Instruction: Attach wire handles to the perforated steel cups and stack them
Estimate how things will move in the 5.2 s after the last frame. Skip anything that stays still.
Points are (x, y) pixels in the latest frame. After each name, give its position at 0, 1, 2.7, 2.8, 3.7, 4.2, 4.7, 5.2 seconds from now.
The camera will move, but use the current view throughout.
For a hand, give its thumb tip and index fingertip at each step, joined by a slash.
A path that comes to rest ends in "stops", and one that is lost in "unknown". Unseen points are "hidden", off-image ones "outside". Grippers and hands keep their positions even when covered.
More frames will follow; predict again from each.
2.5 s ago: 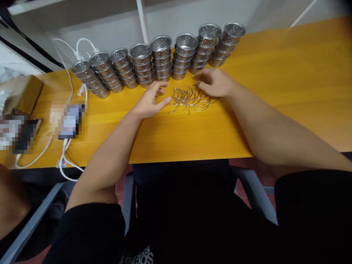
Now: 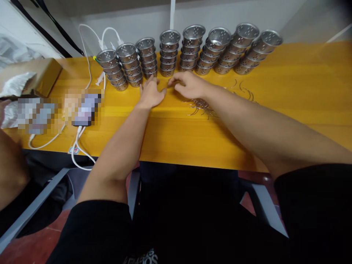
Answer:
perforated steel cup: (269, 41) (269, 41) (270, 38) (268, 39) (212, 73) (185, 90) (181, 89) (177, 84)
curved wire handle: hidden hidden hidden hidden hidden hidden (201, 99) (204, 92)
stack of perforated steel cups: (131, 65) (127, 58) stops
left hand: (164, 93)/(160, 84) (155, 91)/(141, 84) (169, 91)/(171, 87) (169, 91)/(171, 87) (186, 100)/(182, 77) (191, 104)/(186, 77) (188, 101)/(182, 76) (188, 94)/(178, 74)
right hand: (171, 91)/(167, 89) (207, 94)/(207, 94) (250, 45)/(267, 42) (253, 48)/(270, 41) unknown

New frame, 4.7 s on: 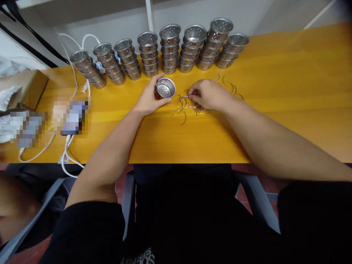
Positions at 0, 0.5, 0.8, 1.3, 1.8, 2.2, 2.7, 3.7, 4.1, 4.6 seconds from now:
perforated steel cup: (164, 89) (161, 85) (160, 84) (160, 85) (161, 86) (160, 85) (161, 85) (172, 92) (174, 94) (169, 92)
curved wire handle: (187, 97) (189, 90) (188, 88) (188, 89) (193, 82) (188, 83) (187, 82) (182, 84) (179, 86) (175, 93)
left hand: (174, 100)/(166, 76) (173, 94)/(162, 75) (168, 96)/(158, 75) (167, 98)/(159, 76) (167, 99)/(160, 77) (167, 98)/(160, 77) (169, 97)/(161, 77) (179, 106)/(173, 82) (182, 109)/(174, 84) (175, 105)/(172, 85)
right hand: (185, 99)/(189, 99) (187, 92)/(188, 92) (184, 92)/(185, 89) (183, 93)/(186, 92) (187, 84)/(188, 83) (179, 85)/(183, 84) (180, 84)/(182, 82) (170, 87)/(178, 87) (168, 87)/(175, 86) (168, 101)/(178, 94)

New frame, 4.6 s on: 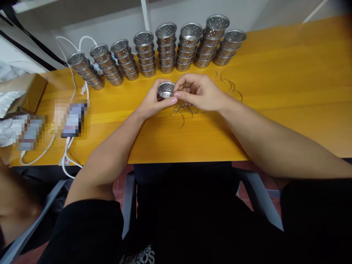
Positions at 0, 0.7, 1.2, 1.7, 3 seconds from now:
curved wire handle: (172, 92) (170, 95) (171, 91) (168, 92) (162, 91)
left hand: (173, 104)/(170, 85) (177, 107)/(171, 86) (175, 103)/(169, 81) (173, 104)/(167, 81) (171, 103)/(164, 80)
right hand: (165, 100)/(175, 94) (170, 103)/(176, 98) (169, 99)/(173, 88) (173, 99)/(170, 97) (175, 100)/(169, 90)

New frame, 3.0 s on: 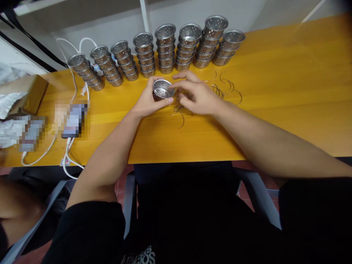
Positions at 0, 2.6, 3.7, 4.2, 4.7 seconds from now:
perforated steel cup: (162, 90) (139, 87) stops
perforated steel cup: (233, 39) (246, 7) (170, 91) (169, 90) (174, 96)
curved wire handle: hidden hidden (188, 93) (189, 90) (186, 78)
left hand: (171, 103)/(164, 81) (158, 85)/(144, 62) (176, 105)/(169, 81) (175, 105)/(168, 81) (179, 112)/(174, 87)
right hand: (175, 100)/(169, 91) (230, 33)/(247, 19) (190, 95)/(189, 96) (182, 88)/(189, 73) (180, 70)/(179, 72)

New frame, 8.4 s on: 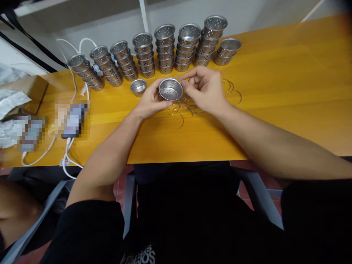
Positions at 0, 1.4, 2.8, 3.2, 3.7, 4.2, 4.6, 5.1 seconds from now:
perforated steel cup: (171, 90) (172, 92) (175, 96) (172, 96) (172, 96) (169, 93) (169, 92) (141, 75)
curved wire handle: (179, 80) (180, 82) (176, 90) (173, 96) (172, 96) (173, 93) (168, 94) (141, 75)
left hand: (168, 111)/(171, 81) (169, 111)/(172, 82) (177, 112)/(177, 88) (176, 114)/(176, 87) (177, 113)/(176, 87) (173, 109)/(170, 81) (174, 110)/(171, 82) (150, 79)/(139, 65)
right hand: (174, 81)/(178, 82) (172, 86)/(179, 86) (166, 92)/(177, 91) (172, 100)/(182, 93) (170, 100)/(180, 94) (171, 100)/(177, 93) (169, 108)/(172, 101) (194, 70)/(195, 67)

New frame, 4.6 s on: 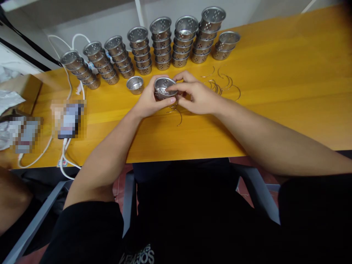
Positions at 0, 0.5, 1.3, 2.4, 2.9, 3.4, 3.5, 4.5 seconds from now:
perforated steel cup: (165, 89) (135, 71) (133, 79) (129, 80) stops
perforated steel cup: (229, 40) (229, 40) (229, 40) (225, 42) (226, 43) (234, 6) (196, 41) (159, 85)
curved wire handle: (165, 91) (137, 71) (134, 79) hidden hidden hidden hidden hidden
left hand: (171, 107)/(168, 78) (147, 76)/(135, 61) (145, 81)/(129, 72) (156, 83)/(147, 64) (163, 88)/(160, 70) (167, 92)/(164, 70) (170, 94)/(166, 70) (166, 99)/(158, 76)
right hand: (166, 105)/(170, 98) (191, 66)/(192, 63) (195, 72)/(188, 73) (219, 52)/(225, 49) (218, 57)/(226, 51) (220, 11)/(233, 9) (189, 55)/(208, 55) (185, 100)/(186, 95)

